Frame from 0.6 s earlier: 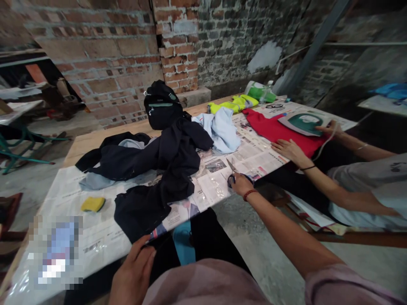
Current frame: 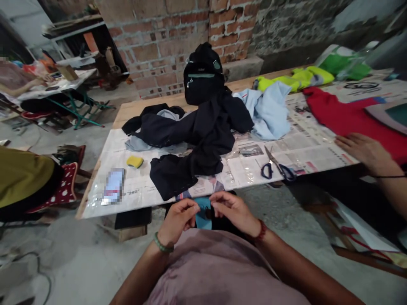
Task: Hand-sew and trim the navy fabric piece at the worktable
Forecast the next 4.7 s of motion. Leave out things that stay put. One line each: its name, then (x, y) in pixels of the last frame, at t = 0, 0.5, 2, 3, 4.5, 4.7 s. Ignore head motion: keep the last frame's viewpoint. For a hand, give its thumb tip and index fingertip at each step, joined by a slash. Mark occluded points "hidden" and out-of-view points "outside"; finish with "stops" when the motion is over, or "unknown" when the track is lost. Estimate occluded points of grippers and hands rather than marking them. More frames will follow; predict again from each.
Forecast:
black sewing thread: (205, 208) (204, 218) (206, 212) (202, 215) (200, 211) (200, 210)
left hand: (199, 205)/(199, 211) (200, 212)/(200, 217) (205, 217)/(203, 213) (200, 218)/(203, 222) unknown
right hand: (215, 202)/(212, 198) (207, 225)/(199, 199) (211, 210)/(212, 214) (204, 218)/(202, 221) (208, 212)/(207, 215) (208, 213)/(207, 216)

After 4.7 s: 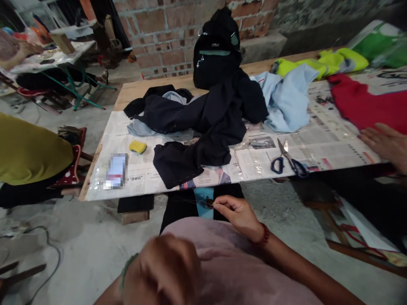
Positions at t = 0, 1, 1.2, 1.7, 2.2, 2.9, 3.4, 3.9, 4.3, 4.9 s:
left hand: (194, 260)/(203, 237) (200, 212)/(206, 210) (201, 214)/(206, 206) (203, 209)/(206, 213) (202, 211)/(206, 203) (196, 203)/(199, 205) (205, 208)/(206, 206) (200, 205)/(202, 208) (144, 163)/(147, 167) (138, 149)/(138, 147)
right hand: (215, 205)/(213, 208) (213, 209)/(211, 213) (212, 209)/(211, 213) (211, 209)/(210, 214) (211, 208)/(210, 212) (214, 207)/(212, 212) (212, 206)/(211, 209) (212, 204)/(212, 209) (211, 204)/(210, 209) (207, 203)/(208, 209)

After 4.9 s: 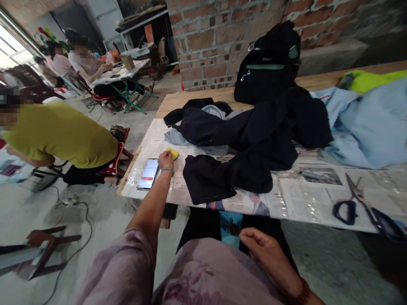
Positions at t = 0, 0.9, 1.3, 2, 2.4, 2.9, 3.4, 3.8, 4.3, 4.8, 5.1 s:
black sewing thread: (233, 227) (231, 225) (234, 224) (247, 242) (246, 245) (245, 246) (246, 244) stops
small sewing needle: hidden hidden (179, 160) (241, 241) (241, 244) (242, 246) (242, 244) (243, 244) (244, 245) (243, 243) (242, 242)
left hand: (171, 154)/(171, 152) (172, 153)/(174, 153) (181, 158)/(181, 159) (242, 246)/(240, 242) (244, 251)/(244, 248) (246, 252)/(247, 250) (246, 250)/(246, 248) (246, 250)/(247, 248) (246, 251)/(250, 250) (245, 249)/(246, 246) (244, 247)/(245, 245)
right hand: (240, 234)/(239, 240) (237, 234)/(237, 240) (243, 232)/(242, 239) (257, 248)/(250, 249) (255, 252)/(249, 256) (254, 252)/(251, 258) (255, 250)/(250, 255) (255, 249)/(252, 255) stops

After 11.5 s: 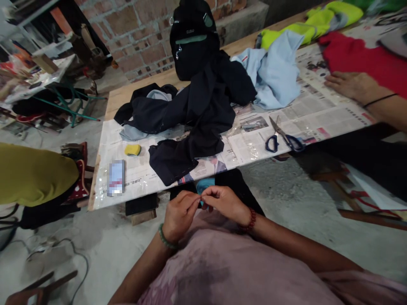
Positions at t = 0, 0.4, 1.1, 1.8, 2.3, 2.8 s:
black sewing thread: (201, 197) (200, 199) (208, 195) (205, 195) (211, 202) (139, 184)
small sewing needle: (200, 198) (196, 197) (202, 198) (196, 193) (193, 198) (97, 187)
left hand: (198, 201)/(204, 198) (195, 197)/(199, 199) (201, 198)/(201, 201) (194, 196)/(197, 199) (188, 201)/(192, 206) (90, 196)/(95, 195)
right hand: (201, 198)/(202, 201) (204, 203)/(202, 200) (214, 199)/(207, 185) (218, 211)/(209, 207) (238, 204)/(231, 210) (187, 155)/(176, 161)

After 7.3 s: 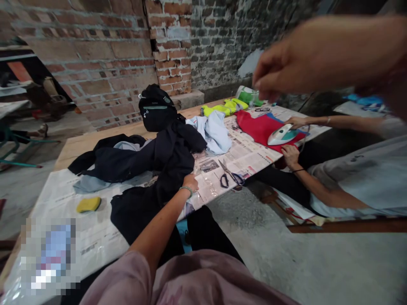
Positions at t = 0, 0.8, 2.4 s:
black sewing thread: hidden (165, 220) (156, 210)
left hand: (198, 180)/(199, 179) (156, 237)/(159, 235) unknown

